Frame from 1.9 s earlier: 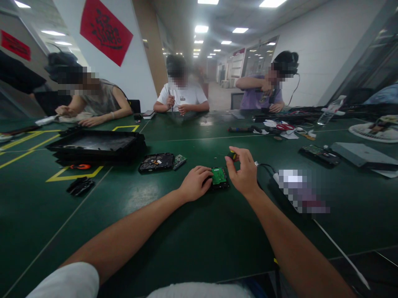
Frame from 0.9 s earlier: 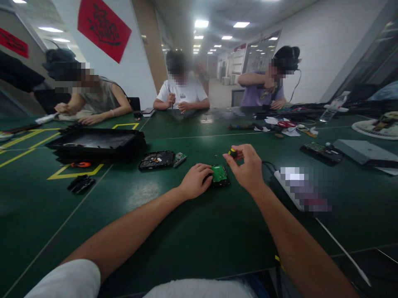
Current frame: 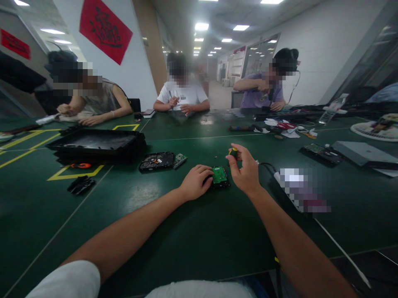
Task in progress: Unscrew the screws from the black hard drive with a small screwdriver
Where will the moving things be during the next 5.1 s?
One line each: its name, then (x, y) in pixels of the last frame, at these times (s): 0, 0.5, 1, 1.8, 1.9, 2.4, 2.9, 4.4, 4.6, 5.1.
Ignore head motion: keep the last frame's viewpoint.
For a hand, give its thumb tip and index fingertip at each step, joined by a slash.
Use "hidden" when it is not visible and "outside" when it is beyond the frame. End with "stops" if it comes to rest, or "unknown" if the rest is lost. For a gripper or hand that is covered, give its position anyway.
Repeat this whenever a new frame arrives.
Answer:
left hand: (212, 179)/(215, 175) (212, 179)/(215, 175) (212, 179)/(215, 175) (211, 179)/(215, 175) (212, 179)/(215, 175) (211, 178)/(215, 174) (219, 191)/(222, 178) (217, 189)/(219, 179) (216, 188)/(217, 182) (216, 188)/(216, 184)

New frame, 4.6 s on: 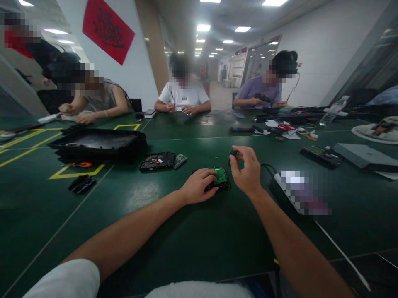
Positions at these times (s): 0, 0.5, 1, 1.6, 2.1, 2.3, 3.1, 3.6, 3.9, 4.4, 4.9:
left hand: (217, 189)/(218, 183) (217, 189)/(217, 185) (217, 189)/(217, 184) (218, 189)/(217, 184) (218, 189)/(220, 180) (217, 189)/(220, 181) (218, 188)/(217, 174) stops

